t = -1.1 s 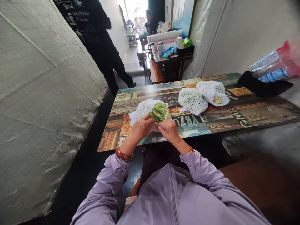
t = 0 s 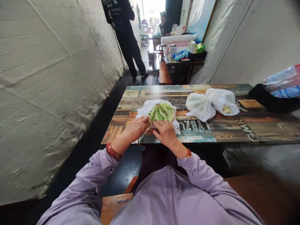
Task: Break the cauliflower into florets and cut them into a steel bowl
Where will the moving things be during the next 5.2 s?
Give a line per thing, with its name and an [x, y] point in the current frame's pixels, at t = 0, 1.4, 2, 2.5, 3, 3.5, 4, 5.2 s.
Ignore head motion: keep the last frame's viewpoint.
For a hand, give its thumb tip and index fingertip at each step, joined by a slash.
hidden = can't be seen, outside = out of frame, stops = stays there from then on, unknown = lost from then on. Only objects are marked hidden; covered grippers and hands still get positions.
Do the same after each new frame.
white foam net: [150, 109] [150, 106] [151, 108] [151, 108] [153, 109] [143, 110] [155, 101] [152, 100]
left hand: [148, 126]/[147, 128] [143, 125]/[145, 125] [150, 126]/[151, 127] [153, 129]/[154, 126] [148, 122]/[147, 126] [130, 109]/[129, 112] [144, 99]/[145, 95] [152, 116]/[148, 108]
right hand: [153, 130]/[152, 123] [154, 134]/[151, 128] [159, 131]/[157, 126] [158, 131]/[157, 127] [158, 129]/[157, 129] [162, 130]/[160, 129] [161, 131]/[160, 128] [169, 114]/[171, 108]

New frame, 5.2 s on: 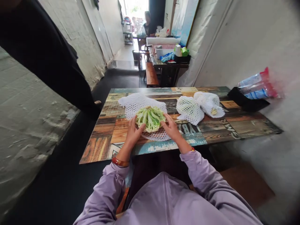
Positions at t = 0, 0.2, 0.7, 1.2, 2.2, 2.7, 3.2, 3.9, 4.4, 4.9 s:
green-stemmed cauliflower head: [150, 119] [153, 115] [150, 116] [151, 116] [147, 117] [138, 119] [130, 110] stops
white foam net: [143, 106] [151, 103] [150, 107] [157, 109] [150, 125] [151, 125] [151, 124] [155, 113] [136, 126] [136, 126]
green-stemmed cauliflower head: [189, 109] [189, 109] [189, 109] [189, 109] [189, 109] [189, 109] [189, 109] [189, 109] [189, 105] [192, 102]
white foam net: [191, 111] [191, 111] [191, 111] [191, 111] [191, 111] [191, 111] [191, 111] [191, 111] [188, 108] [189, 104]
left hand: [144, 124]/[138, 115] [145, 113]/[141, 106] [145, 123]/[137, 111] [147, 128]/[137, 115] [110, 129]/[116, 126] [110, 128]/[116, 117] [152, 133]/[157, 128] [171, 116]/[176, 109] [176, 121]/[176, 114] [176, 123]/[176, 116]
right hand: [163, 121]/[163, 114] [163, 124]/[164, 117] [156, 105]/[152, 102] [165, 110]/[166, 107] [163, 118]/[158, 113] [163, 119]/[163, 113] [164, 120]/[164, 114] [180, 112]/[175, 107] [189, 105]/[192, 96] [197, 99]/[197, 95]

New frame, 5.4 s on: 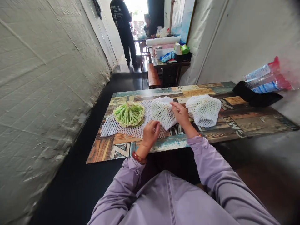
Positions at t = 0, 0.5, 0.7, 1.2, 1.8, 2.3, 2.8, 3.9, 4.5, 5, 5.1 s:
left hand: [158, 124]/[160, 125] [160, 126]/[160, 117] [159, 120]/[161, 120] [162, 125]/[163, 126] [168, 128]/[167, 125] [169, 126]/[168, 129] [172, 127]/[170, 131] [169, 126]/[170, 125] [170, 128]/[172, 127] stops
right hand: [172, 107]/[169, 104] [164, 129]/[166, 119] [169, 124]/[168, 121] [175, 122]/[172, 120] [172, 126]/[168, 122] [173, 124]/[169, 122] [173, 124]/[171, 122] [172, 124]/[171, 122] [174, 123]/[172, 124] stops

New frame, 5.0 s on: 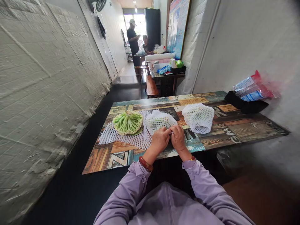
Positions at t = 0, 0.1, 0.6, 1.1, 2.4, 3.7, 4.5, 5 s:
green-stemmed cauliflower head: [160, 122] [160, 122] [160, 122] [161, 123] [162, 125] [164, 131] stops
left hand: [167, 134]/[170, 134] [168, 134]/[170, 135] [161, 134]/[165, 136] [166, 132]/[164, 129] [168, 129]/[164, 122] [145, 131]/[149, 130] [171, 124]/[170, 124] [162, 118]/[162, 122]
right hand: [172, 132]/[168, 131] [172, 132]/[169, 131] [177, 129]/[174, 130] [170, 129]/[171, 120] [169, 125]/[170, 114] [185, 128]/[182, 128] [174, 124]/[170, 120] [176, 124]/[172, 121]

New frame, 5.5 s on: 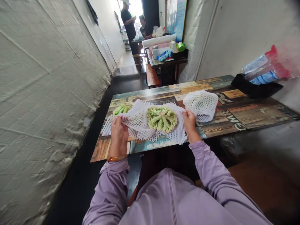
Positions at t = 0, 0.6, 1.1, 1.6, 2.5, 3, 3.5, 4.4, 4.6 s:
green-stemmed cauliflower head: [162, 119] [163, 120] [161, 119] [163, 116] [165, 105] stops
white foam net: [146, 120] [155, 127] [152, 122] [151, 121] [157, 113] stops
green-stemmed cauliflower head: [201, 105] [201, 105] [201, 105] [201, 105] [201, 105] [201, 105] [200, 102] [196, 118] [191, 121]
white foam net: [201, 105] [201, 105] [201, 105] [201, 105] [201, 105] [201, 105] [200, 102] [196, 115] [192, 118]
left hand: [120, 114]/[120, 117] [142, 125]/[145, 120] [151, 125]/[148, 117] [157, 125]/[152, 118] [160, 126]/[158, 118] [157, 119]/[159, 114] [157, 128]/[156, 118] [161, 125]/[159, 117] [174, 127]/[172, 116]
right hand: [185, 111]/[182, 110] [175, 114]/[173, 108] [176, 116]/[175, 112] [173, 108]/[172, 106] [171, 118]/[173, 106] [177, 118]/[175, 111] [201, 112]/[200, 107] [217, 108]/[212, 109] [208, 113]/[202, 112]

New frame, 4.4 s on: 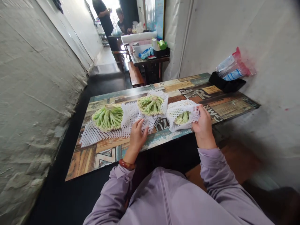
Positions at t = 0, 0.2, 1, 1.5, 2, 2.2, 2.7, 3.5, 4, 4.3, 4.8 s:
green-stemmed cauliflower head: [150, 104] [150, 104] [150, 104] [150, 104] [150, 104] [151, 107] [159, 103] [175, 105] stops
white foam net: [145, 114] [145, 114] [145, 114] [145, 114] [145, 114] [145, 114] [168, 104] [185, 111] stops
green-stemmed cauliflower head: [182, 116] [176, 120] [130, 134] [131, 139] [136, 135] [137, 134] [141, 128] [147, 117] [143, 122] [142, 122] [145, 118]
white foam net: [181, 113] [177, 117] [129, 131] [131, 138] [137, 138] [138, 137] [142, 131] [147, 115] [140, 119] [140, 117] [145, 113]
left hand: [147, 127]/[145, 119] [161, 128]/[158, 117] [121, 147]/[117, 135] [134, 151]/[133, 142] [132, 146]/[118, 134] [135, 145]/[119, 134] [137, 138]/[127, 127] [147, 127]/[146, 116] [148, 128]/[149, 123] [145, 128]/[147, 124] [145, 122]/[144, 128]
right hand: [199, 105]/[194, 107] [191, 111]/[186, 110] [144, 128]/[146, 137] [148, 141]/[148, 144] [158, 127]/[159, 120] [154, 112]/[156, 100] [159, 103]/[162, 99] [147, 134]/[146, 119] [153, 126]/[144, 121] [151, 127]/[143, 121] [147, 120]/[146, 120]

